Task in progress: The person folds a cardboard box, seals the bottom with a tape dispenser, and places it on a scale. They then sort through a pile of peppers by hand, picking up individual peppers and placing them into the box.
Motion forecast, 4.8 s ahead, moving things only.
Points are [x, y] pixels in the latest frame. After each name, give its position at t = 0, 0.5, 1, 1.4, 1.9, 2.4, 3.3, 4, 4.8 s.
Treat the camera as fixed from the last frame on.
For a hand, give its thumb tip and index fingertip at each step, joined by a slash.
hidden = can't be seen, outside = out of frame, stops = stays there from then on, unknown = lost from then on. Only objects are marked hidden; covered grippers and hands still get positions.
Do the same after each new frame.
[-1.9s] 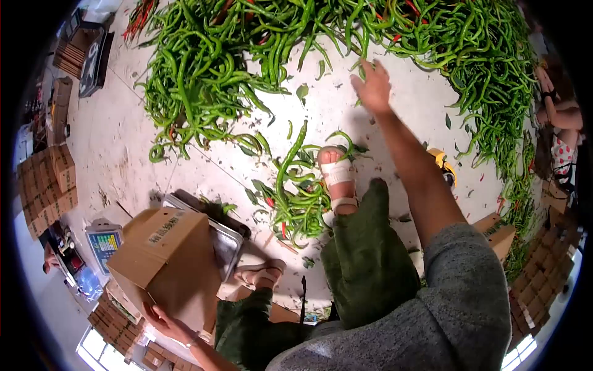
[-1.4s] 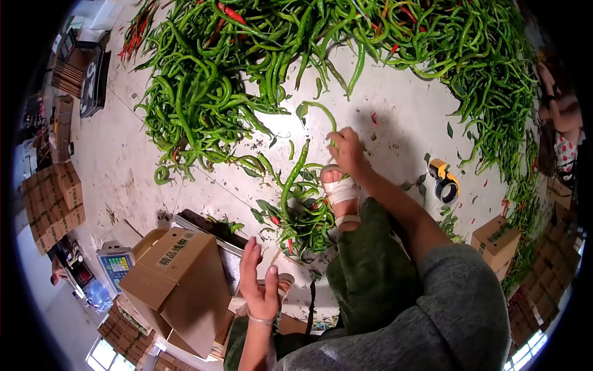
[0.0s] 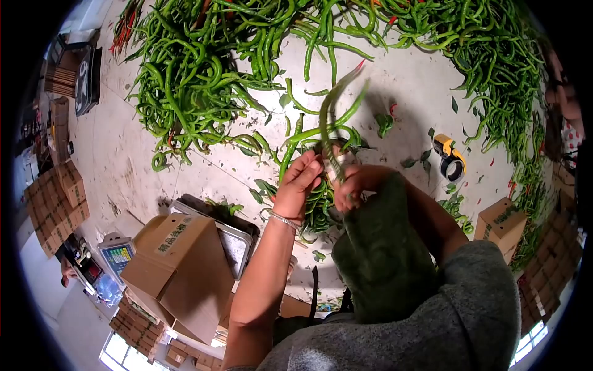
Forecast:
long dark green pepper with red tip: [324, 121] [247, 197] [246, 193] [260, 194] [256, 197] [250, 204] [228, 234] [176, 297] [176, 306]
thin yellow-orange pepper: hidden hidden [369, 14] [369, 14] [357, 54] [335, 119] [301, 213] stops
bunch of curly green peppers: hidden hidden hidden [329, 108] [329, 108] [329, 108] [329, 108] [326, 100] [316, 102]
left hand: [313, 162]/[314, 153] [235, 183]/[239, 166] [237, 179]/[243, 169] [249, 180]/[255, 168] [250, 182]/[255, 169] [243, 191]/[246, 178] [223, 224]/[227, 215] [176, 296]/[176, 290] [177, 308]/[176, 303]
right hand: [346, 199]/[348, 207] [319, 44]/[341, 24] [332, 73]/[343, 55] [353, 96]/[361, 85] [359, 70]/[364, 76] [322, 56]/[312, 39] [318, 38]/[308, 38] [334, 84]/[336, 68] [325, 73]/[317, 57]

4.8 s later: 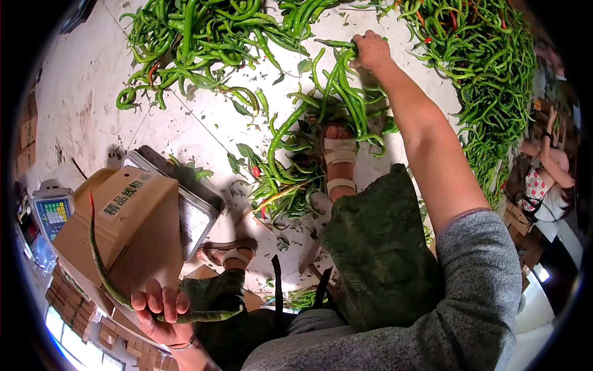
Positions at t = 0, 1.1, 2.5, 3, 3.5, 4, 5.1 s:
long dark green pepper with red tip: [139, 309] [156, 313] [155, 320] [173, 357] [286, 342] outside outside
bunch of curly green peppers: [347, 79] [371, 100] [340, 102] [427, 134] hidden hidden outside
left hand: [140, 312]/[140, 304] [147, 310]/[148, 306] [150, 320]/[149, 317] [177, 349]/[182, 339] [280, 349]/[273, 342] outside outside
right hand: [358, 57]/[356, 39] [381, 103]/[387, 100] [349, 112]/[350, 99] [407, 110]/[405, 99] unknown

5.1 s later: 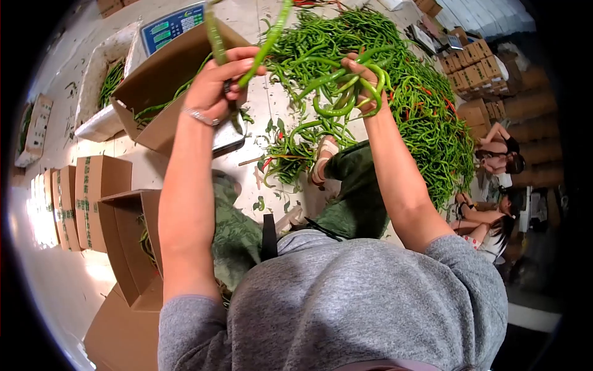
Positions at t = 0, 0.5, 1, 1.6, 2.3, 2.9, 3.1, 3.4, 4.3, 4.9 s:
long dark green pepper with red tip: [221, 58] [249, 66] [280, 110] [255, 81] [196, 76] [81, 107] [102, 104] [94, 123] hidden hidden
bunch of curly green peppers: [347, 85] [427, 106] [382, 92] [354, 78] [324, 44] [125, 65] [161, 75] [155, 76] [121, 162] hidden
left hand: [248, 60]/[257, 52] [271, 92]/[273, 102] [301, 101]/[310, 97] [286, 88]/[284, 81] [226, 66]/[219, 56] [101, 85]/[89, 86] [92, 92]/[95, 79] [77, 114]/[77, 101] [93, 297]/[79, 282] unknown
right hand: [352, 63]/[351, 57] [431, 83]/[431, 76] [392, 80]/[395, 70] [362, 74]/[371, 66] [340, 46]/[348, 40] [182, 20]/[180, 28] [199, 43]/[193, 48] [191, 26]/[187, 30] [344, 42]/[341, 36] unknown

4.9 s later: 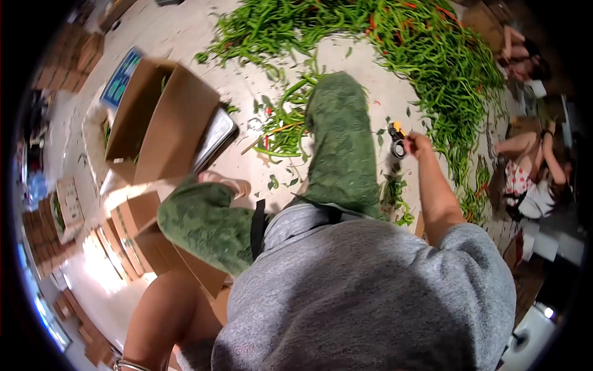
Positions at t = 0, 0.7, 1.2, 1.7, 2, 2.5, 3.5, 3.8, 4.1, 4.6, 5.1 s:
bunch of curved light green peppers: hidden hidden [330, 87] [329, 81] [328, 69] [287, 81] [274, 103] [291, 94] [290, 87] [278, 79] [270, 78]

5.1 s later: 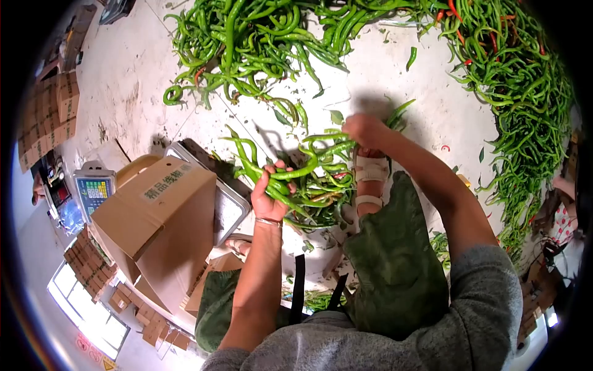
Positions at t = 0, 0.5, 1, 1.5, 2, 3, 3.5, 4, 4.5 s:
bunch of curved light green peppers: [276, 176] [266, 173] [281, 178] [265, 169] [271, 163] [302, 171] [307, 174] stops
bunch of long green peppers: hidden hidden hidden [342, 23] [362, 58] [400, 81] [400, 82] [442, 101] [398, 96]
left hand: [263, 174]/[270, 172] [258, 176]/[265, 172] [273, 179]/[281, 173] [256, 176]/[265, 169] [258, 177]/[267, 167] [284, 182]/[293, 175] [288, 183]/[296, 175] stops
right hand: [348, 129]/[345, 124] [307, 79]/[307, 86] [325, 177]/[324, 186] [320, 56]/[324, 34] [360, 89]/[354, 71] [407, 76]/[410, 72] [400, 97]/[406, 94] [437, 112]/[432, 116] [410, 109]/[409, 96]

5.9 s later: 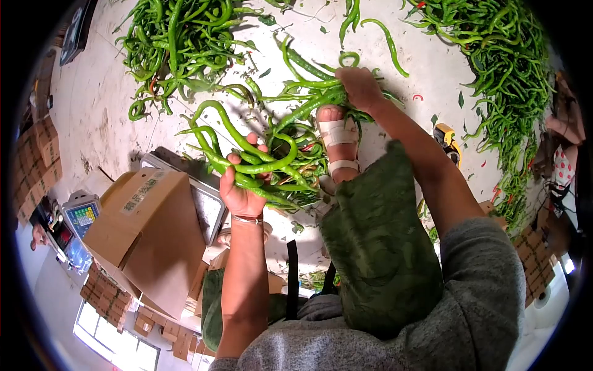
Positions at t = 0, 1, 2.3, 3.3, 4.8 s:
bunch of curved light green peppers: [246, 160] [196, 287] [127, 273] [153, 269] [153, 269]
bunch of long green peppers: [324, 88] [439, 249] outside [133, 345] [149, 296]
left hand: [228, 169]/[235, 160] [211, 369]/[210, 367] [142, 348]/[134, 333] [223, 322]/[220, 312] [201, 328]/[209, 313]
right hand: [349, 83]/[340, 76] [450, 277]/[404, 241] outside [135, 358]/[129, 343] [124, 296]/[121, 292]

